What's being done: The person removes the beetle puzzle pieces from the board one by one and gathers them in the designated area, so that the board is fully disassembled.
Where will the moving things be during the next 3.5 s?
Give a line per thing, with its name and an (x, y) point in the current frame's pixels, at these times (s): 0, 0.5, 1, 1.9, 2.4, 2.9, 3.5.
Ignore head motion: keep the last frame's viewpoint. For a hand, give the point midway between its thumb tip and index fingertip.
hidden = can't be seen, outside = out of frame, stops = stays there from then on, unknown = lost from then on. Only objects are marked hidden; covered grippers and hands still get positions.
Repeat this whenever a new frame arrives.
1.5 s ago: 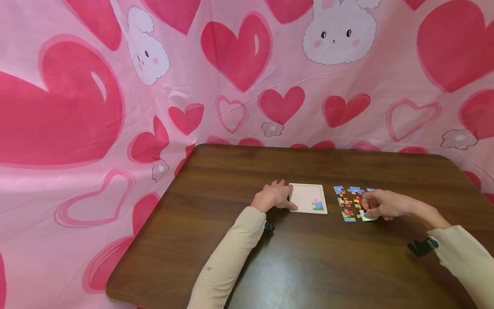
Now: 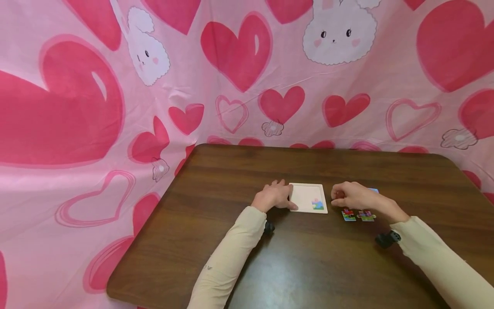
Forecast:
blue, green and pink puzzle piece: (317, 204) (318, 205) (318, 205) (318, 204) (324, 203) (345, 204) (361, 205)
right hand: (336, 204) (325, 206) (322, 209) (323, 205) (331, 203) (351, 205) (369, 206)

